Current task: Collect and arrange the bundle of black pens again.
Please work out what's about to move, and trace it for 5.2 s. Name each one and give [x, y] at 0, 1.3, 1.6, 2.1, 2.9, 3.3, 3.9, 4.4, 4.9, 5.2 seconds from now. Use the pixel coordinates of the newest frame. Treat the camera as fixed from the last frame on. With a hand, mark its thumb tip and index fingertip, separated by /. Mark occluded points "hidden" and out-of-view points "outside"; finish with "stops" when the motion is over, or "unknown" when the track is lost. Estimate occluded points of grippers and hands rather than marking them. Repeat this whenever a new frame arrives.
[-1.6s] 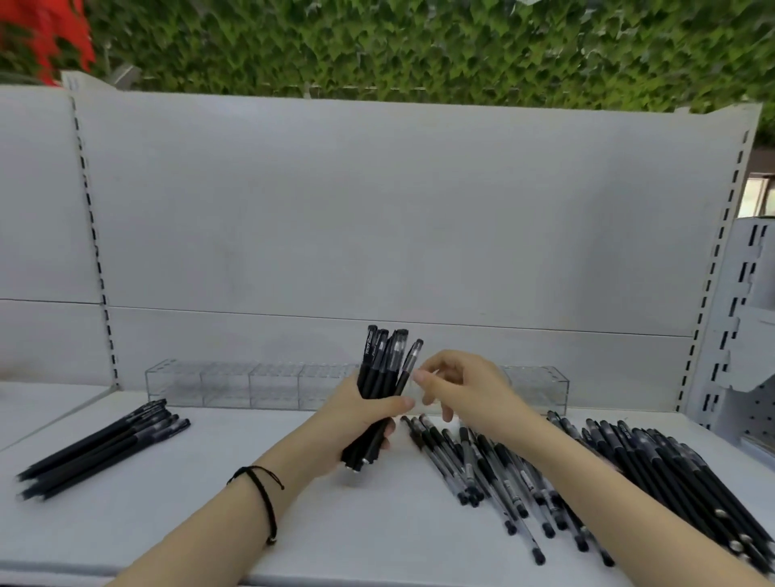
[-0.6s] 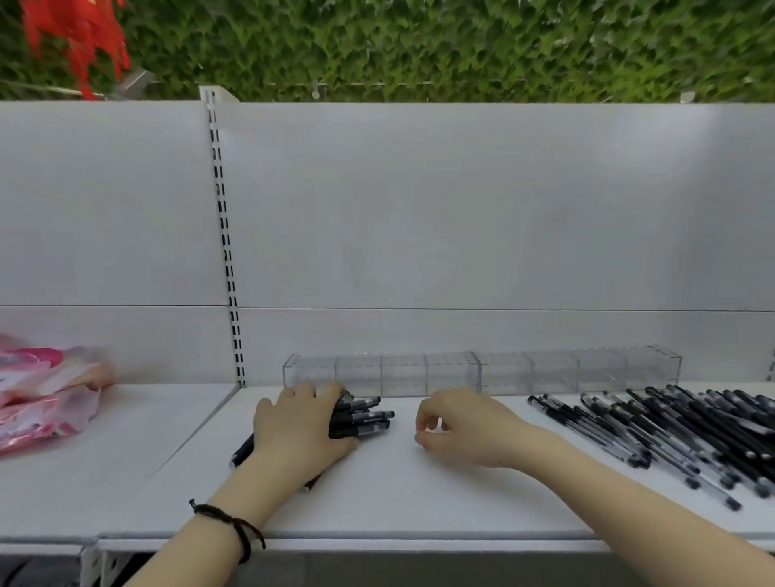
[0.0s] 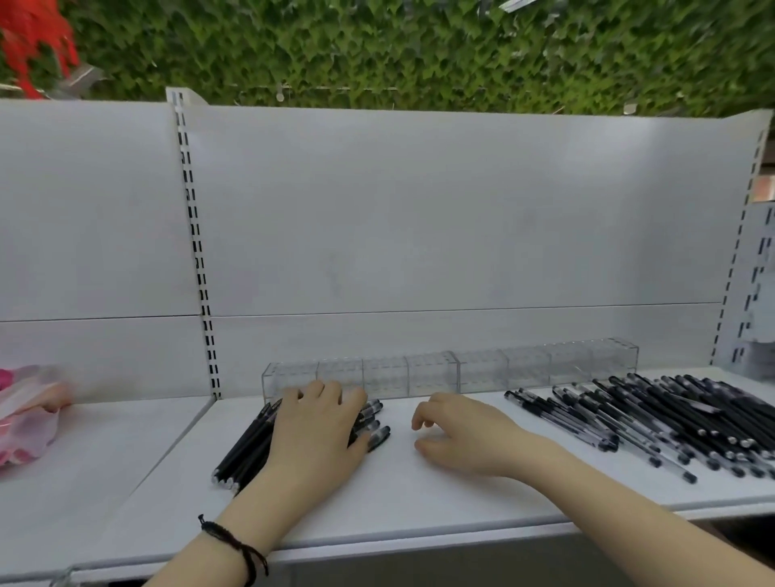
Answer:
bundle of black pens: [317, 443] [412, 421] hidden hidden hidden hidden hidden hidden hidden hidden
bundle of black pens: hidden hidden hidden hidden [612, 380] [618, 387] [608, 389] [597, 388] [611, 389] [621, 388]
left hand: [359, 437]/[347, 422] [560, 384]/[565, 362] [581, 387]/[579, 372] [629, 364]/[614, 358] [616, 355]/[631, 359] [620, 359]/[637, 365] [609, 356]/[624, 361] [595, 357]/[612, 365] [615, 350]/[629, 365] [625, 345]/[647, 363]
right hand: [414, 434]/[410, 419] [646, 356]/[625, 335] [640, 358]/[625, 346] [627, 379]/[652, 370] [642, 386]/[649, 381] [638, 366]/[634, 359] [638, 374]/[635, 373] [654, 403]/[629, 386] [658, 361]/[646, 343] [640, 350]/[633, 333]

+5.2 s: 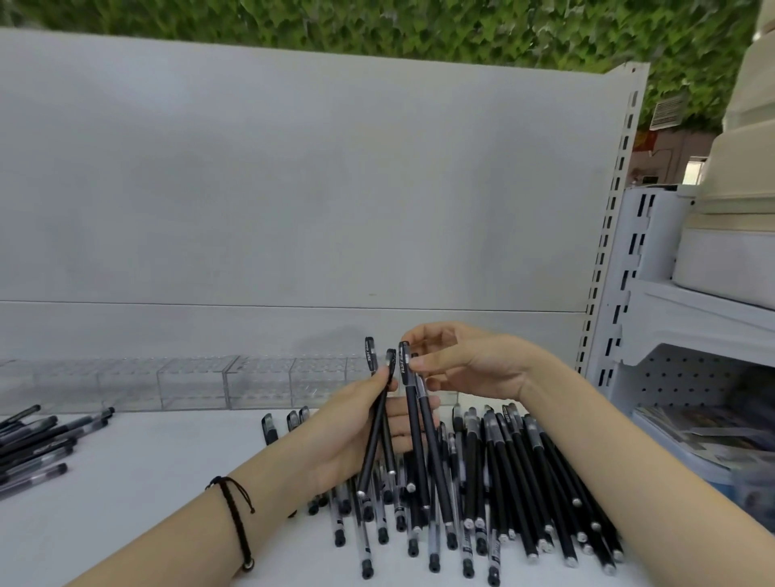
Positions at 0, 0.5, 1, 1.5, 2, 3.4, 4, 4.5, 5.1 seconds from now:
bundle of black pens: [378, 421] [376, 409] [350, 411] [354, 406] [332, 398] [352, 402] [308, 367] [392, 369] [413, 403]
left hand: [394, 365]/[427, 389] [388, 350]/[400, 376] [375, 360]/[366, 385] [374, 349]/[363, 384] [345, 341]/[347, 372] [390, 371]/[391, 379] [339, 335]/[344, 336] [420, 332]/[415, 342] [445, 363]/[444, 371]
right hand: [405, 373]/[400, 351] [385, 351]/[385, 337] [407, 398]/[444, 422] [401, 420]/[422, 414] [386, 429]/[415, 426] [366, 363]/[383, 371] [376, 372]/[385, 384] [472, 390]/[486, 392] [468, 417]/[515, 423]

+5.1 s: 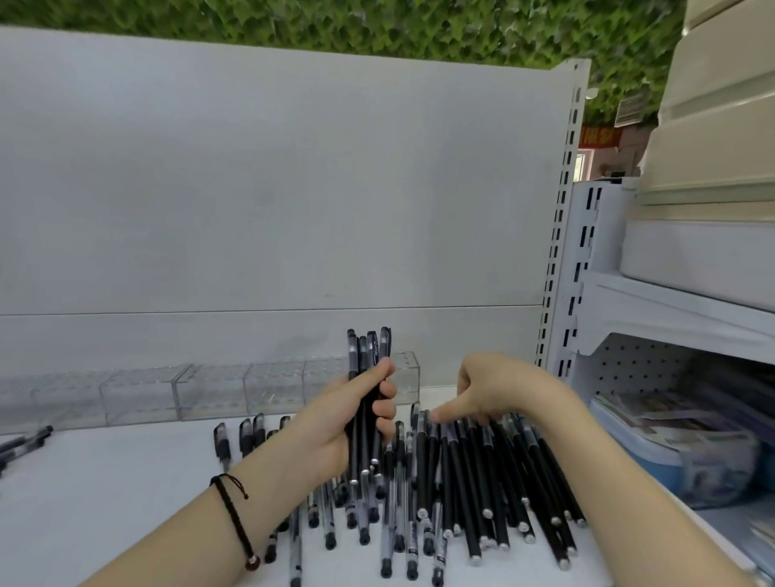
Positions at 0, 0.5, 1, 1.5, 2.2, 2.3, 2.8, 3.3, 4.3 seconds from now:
bundle of black pens: [366, 404] [363, 406] [361, 407] [365, 411] [394, 414] [376, 406] [370, 408] [368, 410] [364, 406]
left hand: [397, 362]/[398, 370] [394, 362]/[395, 370] [394, 363]/[393, 371] [398, 374]/[405, 382] [424, 376]/[430, 381] [408, 364]/[407, 375] [397, 360]/[393, 376] [401, 366]/[399, 383] [390, 365]/[397, 371]
right hand: [424, 416]/[472, 418] [423, 402]/[440, 394] [417, 408]/[433, 404] [417, 388]/[425, 373] [402, 342]/[410, 352] [411, 347]/[419, 361] [408, 415]/[441, 414] [411, 420]/[421, 410] [412, 387]/[417, 378]

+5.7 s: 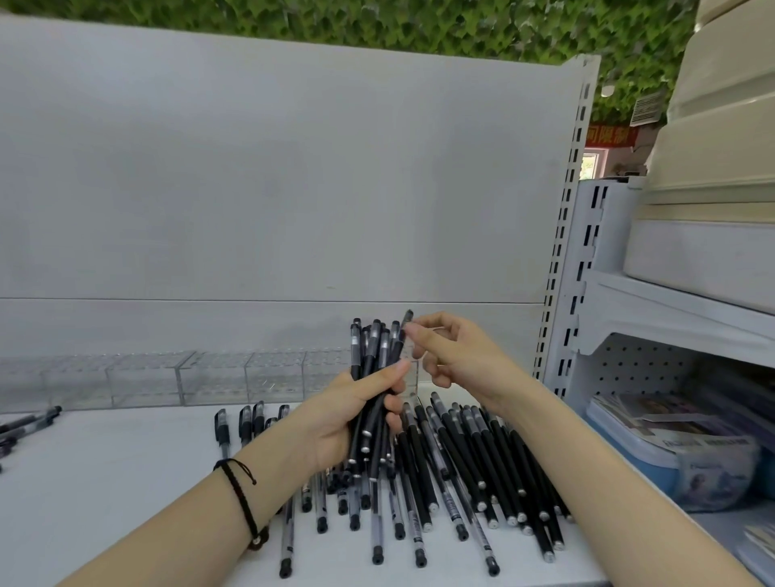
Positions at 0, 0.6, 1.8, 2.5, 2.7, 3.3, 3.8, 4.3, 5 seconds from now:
bundle of black pens: [374, 397] [350, 382] [350, 391] [340, 383] [337, 379] [334, 375] [363, 392] [265, 377] [53, 431]
left hand: [416, 367]/[404, 386] [392, 346]/[375, 357] [393, 357]/[380, 372] [386, 343]/[374, 356] [379, 334]/[371, 353] [378, 341]/[370, 355] [408, 364]/[407, 389] [345, 370]/[334, 369] [157, 465]/[160, 443]
right hand: [402, 324]/[406, 330] [389, 419]/[420, 406] [398, 358]/[407, 366] [396, 389]/[410, 395] [391, 410]/[416, 412] [404, 358]/[410, 360] [399, 333]/[399, 334] [326, 318]/[328, 294] [131, 348]/[116, 327]

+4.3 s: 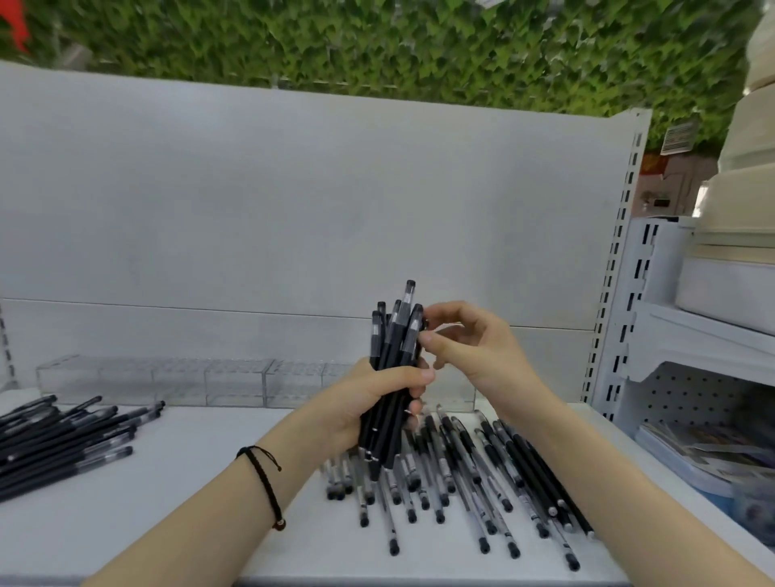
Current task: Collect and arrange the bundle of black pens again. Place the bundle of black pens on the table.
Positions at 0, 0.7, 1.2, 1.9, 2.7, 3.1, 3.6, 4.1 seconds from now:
bundle of black pens: [390, 382] [219, 417] [81, 397] [1, 438] [31, 436] hidden hidden hidden
left hand: [440, 381]/[428, 380] [280, 454]/[279, 436] [114, 415]/[116, 385] [103, 410]/[78, 395] [307, 443]/[294, 436] [471, 395]/[463, 366] [506, 392]/[488, 378] [490, 401]/[473, 393]
right hand: [421, 336]/[422, 315] [262, 353]/[251, 335] [229, 414]/[232, 392] [193, 438]/[202, 413] [385, 411]/[380, 380] [516, 401]/[506, 371] [488, 407]/[494, 399] [485, 429]/[487, 425]

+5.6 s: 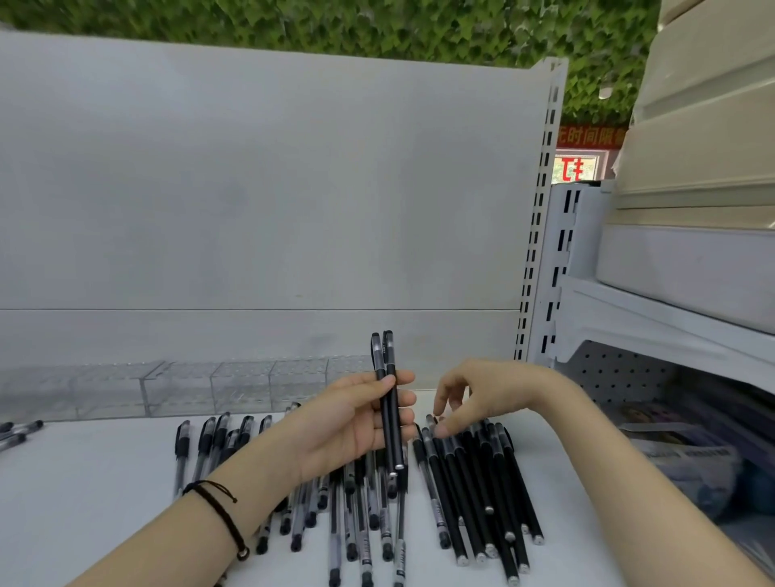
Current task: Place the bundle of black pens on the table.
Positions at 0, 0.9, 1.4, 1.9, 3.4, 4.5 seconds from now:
bundle of black pens: [387, 403] [384, 405] [404, 410] [367, 386] [366, 387] [395, 407]
left hand: [399, 381]/[418, 378] [395, 382]/[414, 382] [408, 387]/[432, 392] [389, 360]/[402, 360] [386, 352]/[399, 361] [411, 380]/[433, 391]
right hand: [429, 433]/[432, 416] [427, 402]/[417, 374] [414, 348]/[411, 330] [410, 361]/[413, 356] [402, 439]/[400, 411] [406, 357]/[408, 319]

